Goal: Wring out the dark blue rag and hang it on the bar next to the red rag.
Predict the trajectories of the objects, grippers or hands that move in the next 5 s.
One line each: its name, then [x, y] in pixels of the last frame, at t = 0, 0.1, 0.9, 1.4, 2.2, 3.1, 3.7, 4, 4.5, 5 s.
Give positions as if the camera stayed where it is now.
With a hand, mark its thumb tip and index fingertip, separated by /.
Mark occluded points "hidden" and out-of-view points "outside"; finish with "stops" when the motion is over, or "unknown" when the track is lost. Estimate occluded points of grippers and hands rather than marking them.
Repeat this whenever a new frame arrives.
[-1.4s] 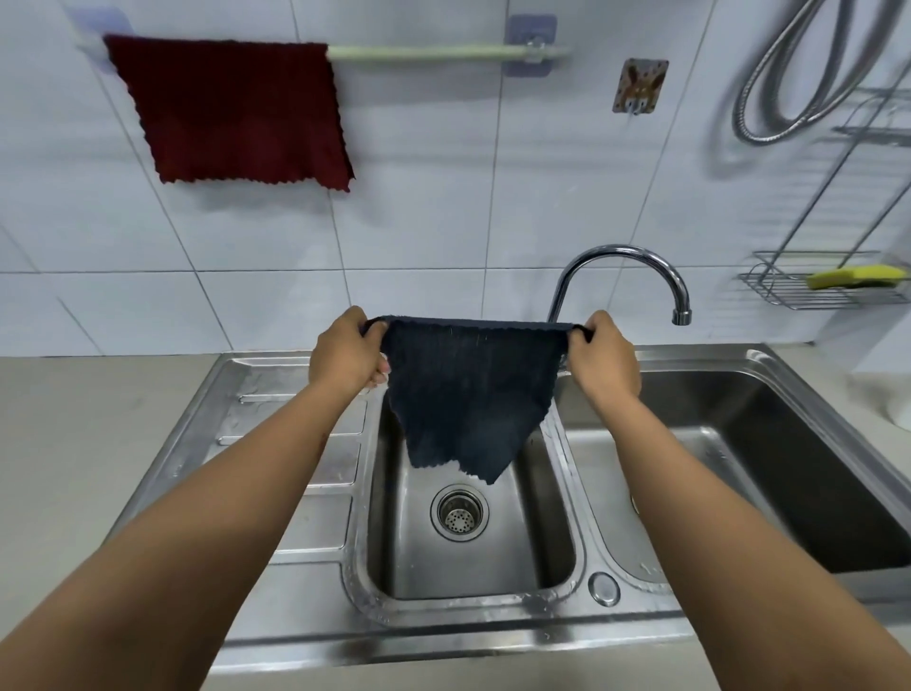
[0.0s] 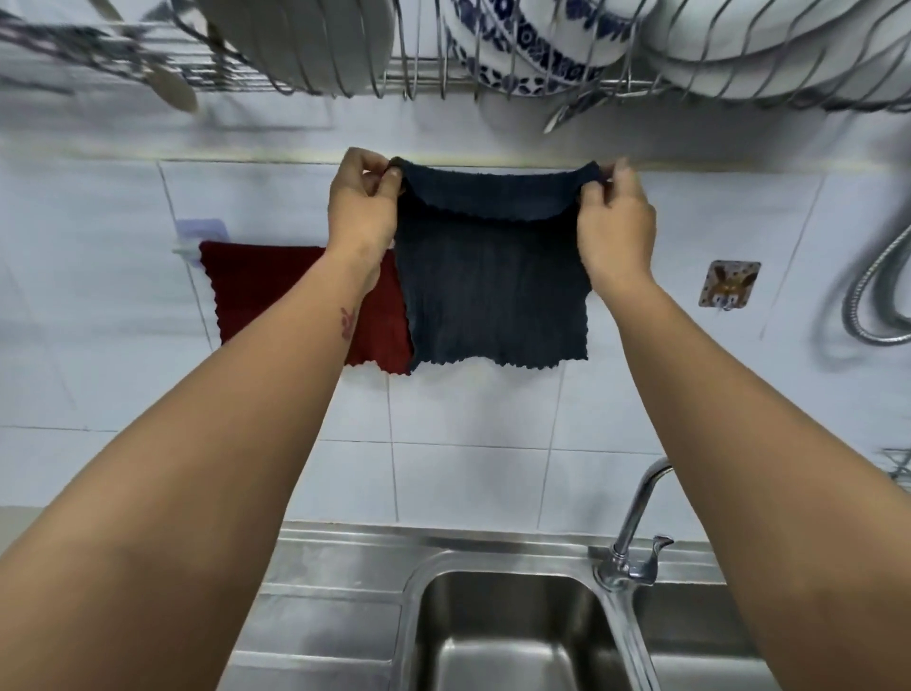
dark blue rag: [491, 271] [487, 270] [492, 310] stops
left hand: [396, 176]/[397, 173] [409, 190]/[412, 180] [438, 231]/[416, 233] [442, 241]/[427, 239] [424, 264]/[421, 236] [447, 343]/[446, 344] [413, 336]/[410, 332] [401, 349]/[397, 340] [386, 356]/[386, 347] [376, 353]/[383, 361]
right hand: [588, 190]/[587, 181] [557, 220]/[568, 194] [549, 234]/[573, 216] [554, 236]/[570, 239] [557, 255]/[565, 242] [573, 340]/[588, 348] [605, 343]/[623, 349] [597, 346]/[611, 356] [600, 352]/[595, 360] [602, 351]/[619, 362]

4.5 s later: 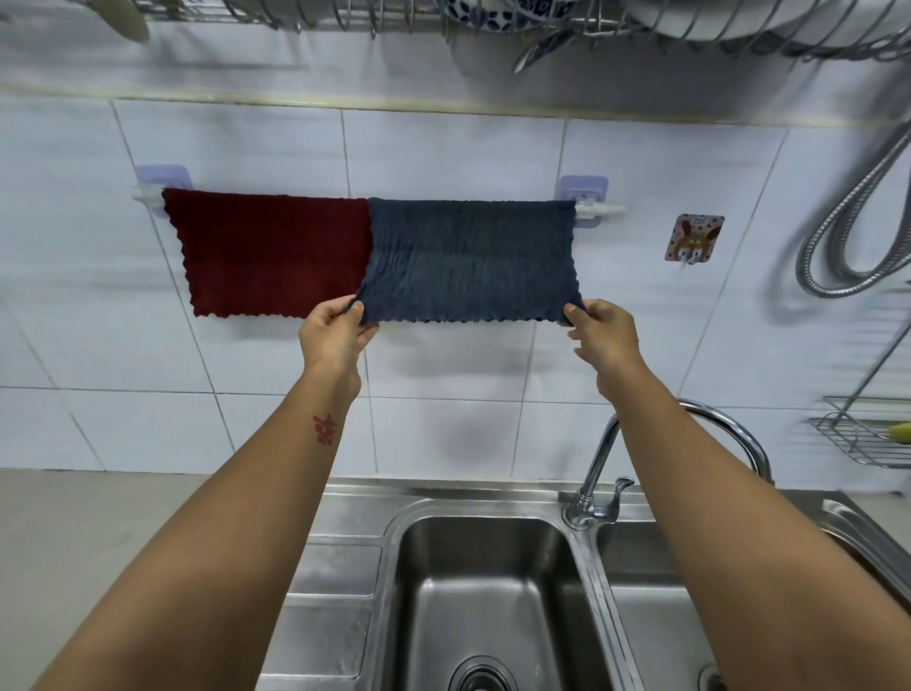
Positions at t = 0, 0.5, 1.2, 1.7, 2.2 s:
left hand: [360, 309]/[360, 301] [349, 306]/[357, 314] [353, 305]/[360, 315] [347, 302]/[352, 315] [350, 302]/[351, 321]
right hand: [570, 304]/[565, 312] [572, 304]/[587, 314] stops

